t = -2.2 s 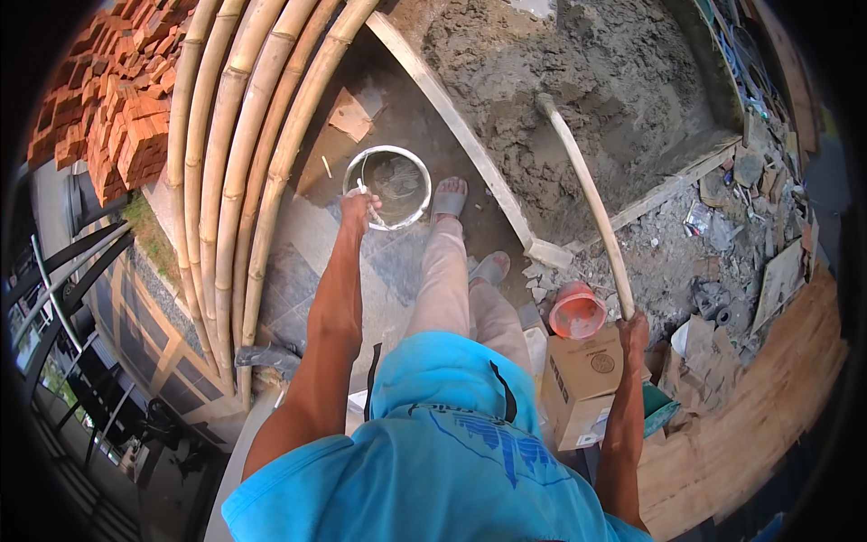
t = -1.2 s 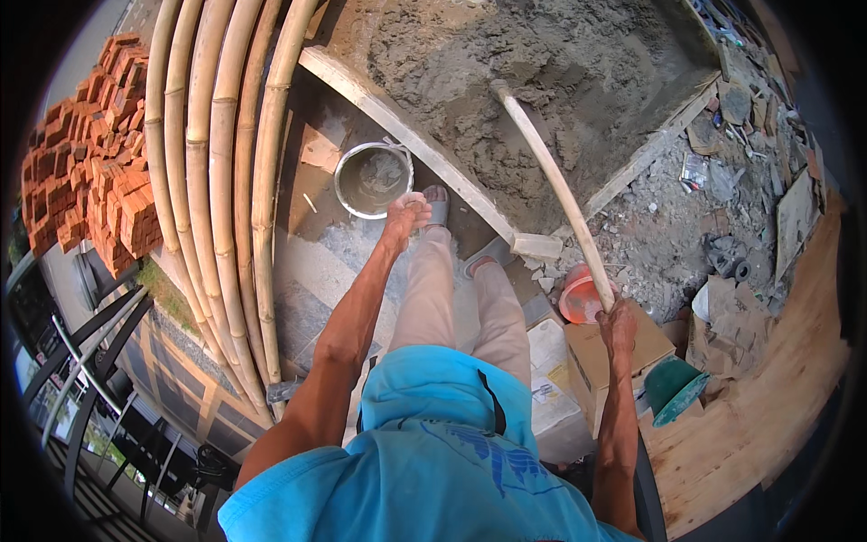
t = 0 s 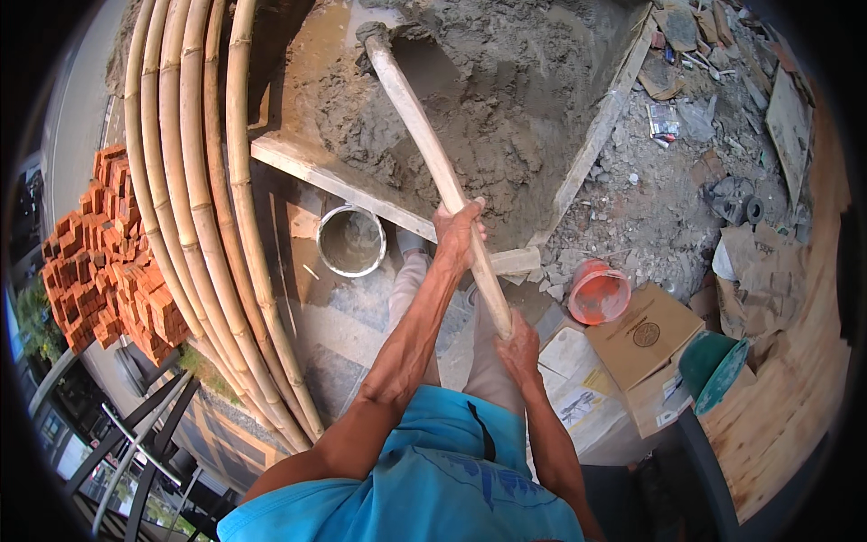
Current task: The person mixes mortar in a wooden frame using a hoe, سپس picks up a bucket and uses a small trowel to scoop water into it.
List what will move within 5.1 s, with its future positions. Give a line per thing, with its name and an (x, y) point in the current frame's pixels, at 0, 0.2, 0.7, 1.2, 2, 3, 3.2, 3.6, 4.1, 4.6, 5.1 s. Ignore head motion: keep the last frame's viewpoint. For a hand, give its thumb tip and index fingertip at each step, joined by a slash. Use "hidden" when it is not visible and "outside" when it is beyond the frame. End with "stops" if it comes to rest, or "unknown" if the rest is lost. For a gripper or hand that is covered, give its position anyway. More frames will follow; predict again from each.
wooden-handled hoe: (439, 165) (431, 156) (494, 227) (495, 241) (505, 185) (501, 221) (485, 248) (477, 256) (482, 258) (491, 269) (498, 279)
left hand: (483, 205)/(469, 204) (469, 186)/(459, 189) (518, 247)/(508, 249) (527, 264)/(519, 266) (543, 215)/(532, 212) (518, 200)/(514, 201) (501, 227)/(496, 228) (494, 227)/(489, 229) (464, 160)/(456, 172) (511, 241)/(504, 248) (517, 242)/(509, 243)
right hand: (502, 332)/(508, 317) (485, 315)/(492, 299) (521, 372)/(526, 352) (542, 408)/(548, 397) (527, 348)/(536, 336) (458, 338)/(466, 323) (444, 367)/(451, 350) (447, 390)/(454, 370) (524, 464)/(527, 430) (557, 407)/(561, 398) (514, 446)/(521, 433)

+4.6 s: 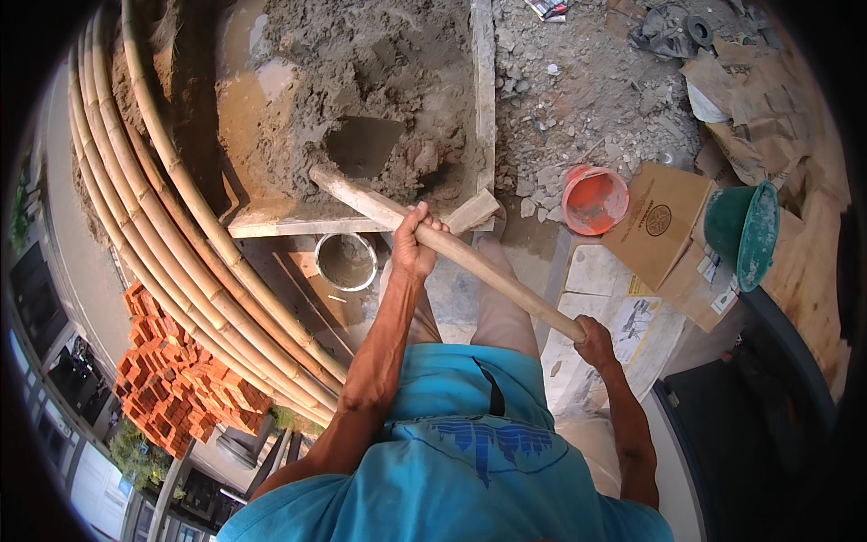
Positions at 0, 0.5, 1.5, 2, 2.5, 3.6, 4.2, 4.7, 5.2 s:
wooden-handled hoe: (431, 236) (444, 241) (445, 249) (422, 232) (273, 198) (290, 206) (394, 204) (355, 198) (411, 194)
left hand: (423, 206)/(421, 215) (443, 200)/(438, 204) (459, 210)/(453, 214) (434, 215)/(431, 217) (261, 165)/(260, 170) (290, 184)/(294, 188) (403, 187)/(402, 193) (374, 179)/(376, 186) (422, 180)/(422, 186)
right hand: (579, 337)/(579, 327) (542, 393)/(545, 377) (446, 378)/(452, 373) (473, 382)/(479, 370) (413, 289)/(410, 270) (459, 251)/(451, 239) (530, 297)/(526, 281) (527, 260)/(522, 250) (542, 287)/(538, 274)

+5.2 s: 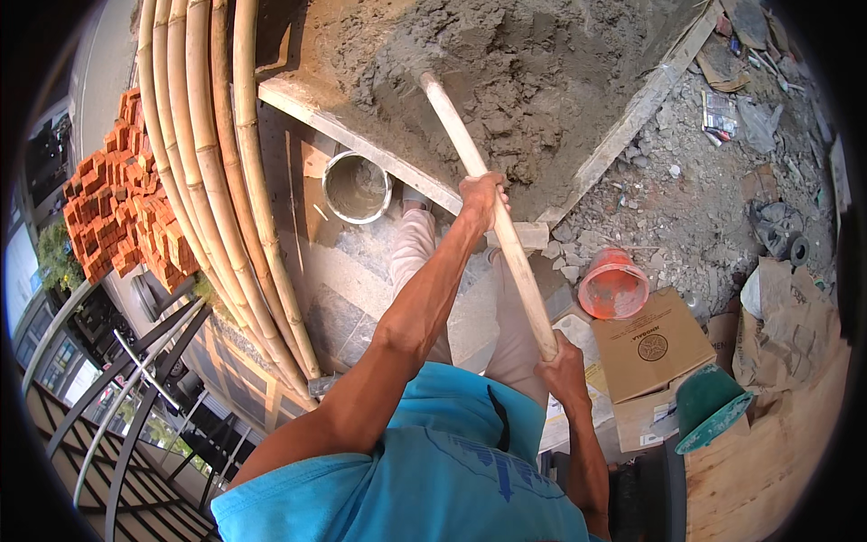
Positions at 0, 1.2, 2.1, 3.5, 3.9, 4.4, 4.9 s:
wooden-handled hoe: (485, 183) (449, 179) (497, 216) (437, 138) (475, 177) (497, 212) (481, 241)
left hand: (502, 175)/(498, 180) (454, 149)/(450, 153) (514, 200)/(508, 202) (473, 134)/(467, 140) (484, 153)/(478, 157) (508, 196)/(503, 199) (539, 280)/(530, 276)
right hand: (546, 357)/(550, 342) (511, 316)/(517, 299) (583, 393)/(588, 377) (553, 291)/(554, 282) (526, 314)/(531, 302) (539, 370)/(545, 356) (571, 372)/(572, 368)

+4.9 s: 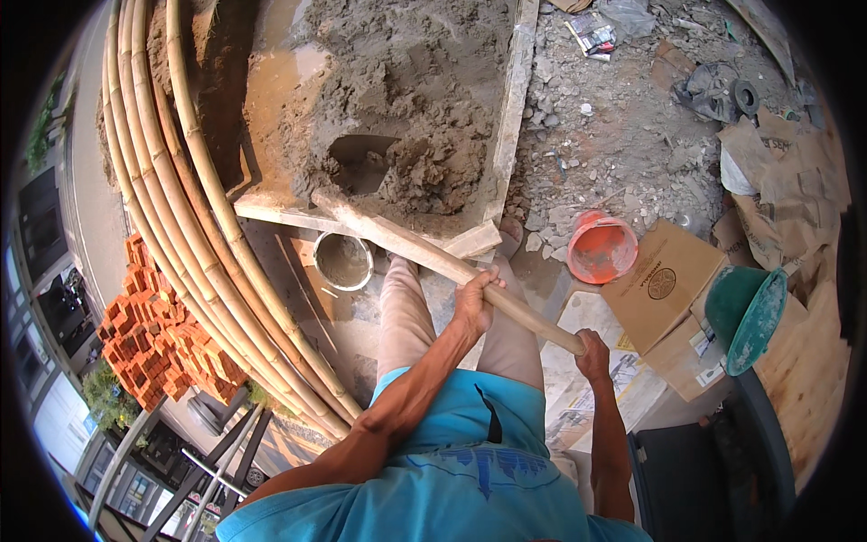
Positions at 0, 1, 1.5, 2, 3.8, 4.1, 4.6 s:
wooden-handled hoe: (436, 260) (439, 253) (345, 220) (342, 244) (310, 264) (298, 272) (295, 275)
green plastic bucket: (745, 316) (745, 316) (745, 316) (745, 316) (666, 305) (673, 319) (680, 331)
left hand: (492, 270)/(486, 270) (481, 263)/(477, 267) (358, 220)/(355, 228) (354, 268)/(356, 273) (357, 330)/(339, 307) (334, 344)/(319, 315) (322, 342)/(308, 313)
right hand: (580, 344)/(579, 340) (572, 370)/(574, 364) (550, 328)/(552, 310) (721, 357)/(709, 350) (649, 356)/(651, 345) (653, 366)/(652, 356) (653, 373)/(651, 362)

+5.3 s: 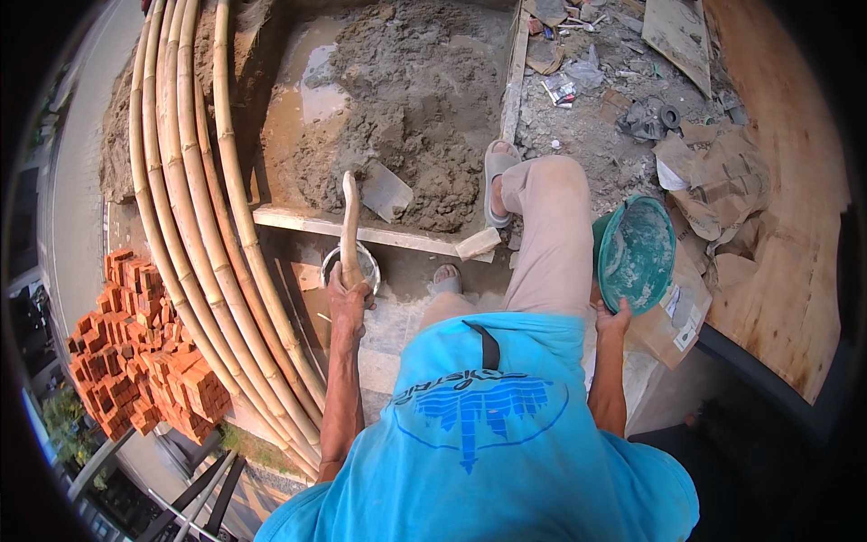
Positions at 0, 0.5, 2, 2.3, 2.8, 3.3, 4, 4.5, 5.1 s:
wooden-handled hoe: (349, 228) (332, 195) (348, 167) (350, 162) (352, 159) (358, 167) (374, 192) (372, 202) (373, 164)
green plastic bucket: (633, 255) (645, 177) (714, 111) (712, 76) (698, 30) (697, 32) (673, 15) (668, 14) (658, 3)
left hand: (366, 285)/(345, 258) (324, 218)/(313, 201) (354, 136)/(345, 131) (358, 123)/(348, 120) (364, 114)/(352, 115) (381, 126)/(364, 124) (403, 179)/(406, 194) (425, 198)/(412, 212) outside
right hand: (625, 297)/(621, 294) (647, 226)/(646, 226) (732, 162)/(727, 169) (736, 119)/(732, 126) (730, 58)/(727, 64) (730, 57)/(727, 63) (706, 32)/(704, 37) (698, 31)/(696, 38) (685, 19)/(683, 29)

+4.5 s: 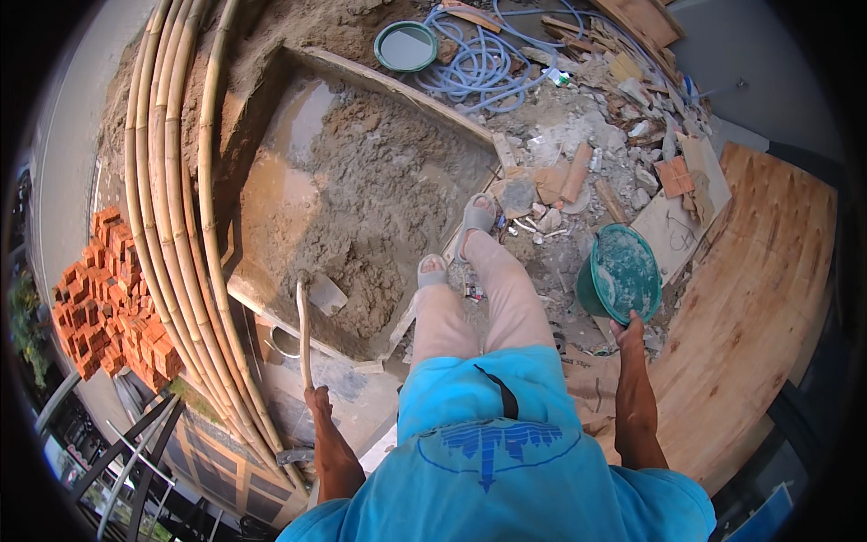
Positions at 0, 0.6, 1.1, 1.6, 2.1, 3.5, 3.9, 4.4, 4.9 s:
wooden-handled hoe: (305, 333) (308, 316) (308, 316) (308, 316) (308, 316) (308, 316) (308, 316) hidden hidden
green plastic bucket: (620, 275) (626, 252) (621, 241) (618, 213) (614, 186) (617, 31) (625, 68) (621, 40) (602, 49)
left hand: (323, 387)/(317, 386) (356, 277)/(350, 268) (228, 213)/(224, 207) (395, 196)/(392, 193) (316, 145)/(312, 146) (261, 33)/(257, 41) outside outside/(446, 0) outside
right hand: (633, 309)/(630, 308) (639, 282)/(633, 284) (629, 268)/(622, 273) (626, 247)/(619, 251) (623, 213)/(617, 221) (639, 51)/(638, 61) (647, 86)/(646, 97) (640, 54)/(638, 62) (605, 56)/(601, 62)

